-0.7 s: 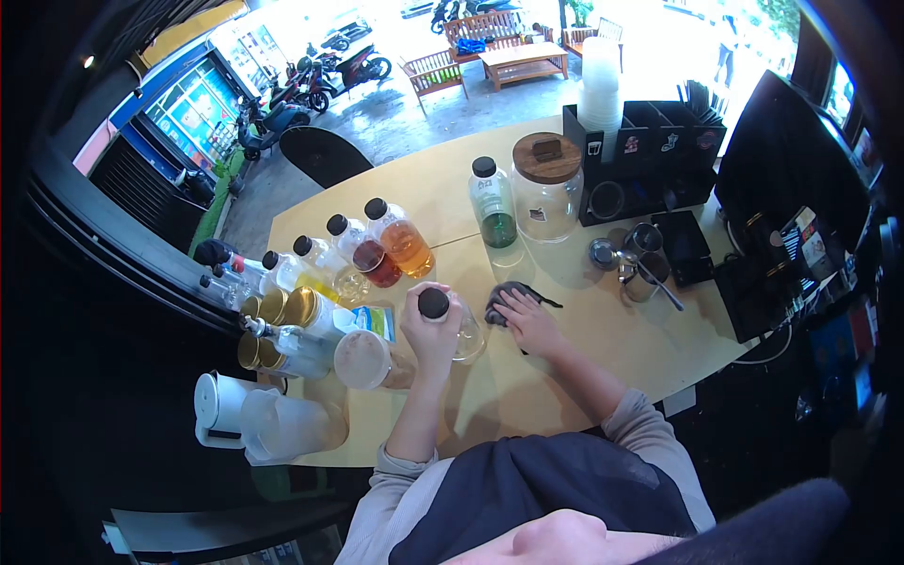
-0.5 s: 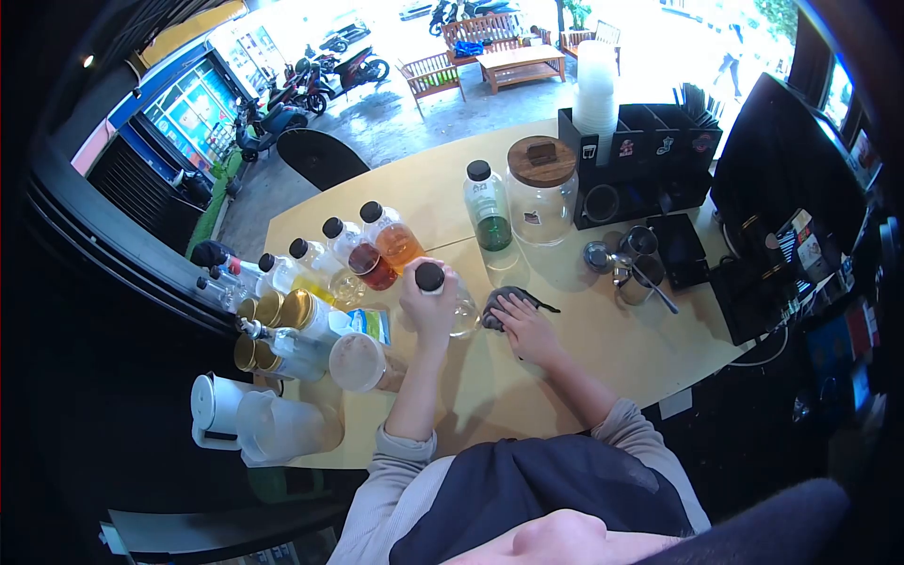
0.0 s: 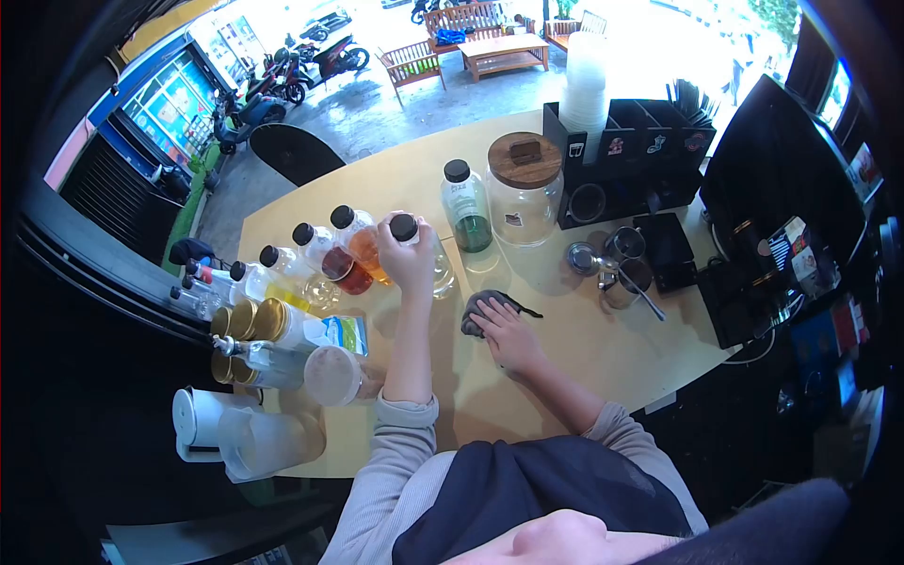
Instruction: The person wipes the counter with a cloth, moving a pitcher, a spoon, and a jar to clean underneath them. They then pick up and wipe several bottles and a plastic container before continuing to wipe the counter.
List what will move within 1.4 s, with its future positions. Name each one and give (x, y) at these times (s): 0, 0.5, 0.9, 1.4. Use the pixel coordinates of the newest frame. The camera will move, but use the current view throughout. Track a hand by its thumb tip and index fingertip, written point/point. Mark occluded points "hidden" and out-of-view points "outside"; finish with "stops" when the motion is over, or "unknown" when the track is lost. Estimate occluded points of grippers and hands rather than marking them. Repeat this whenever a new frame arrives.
clear plastic bottle with black cap: (421, 256) (417, 234) (417, 221) (417, 217)
left hand: (419, 216)/(401, 211) (416, 189)/(397, 189) (415, 178)/(398, 178) (411, 172)/(397, 171)

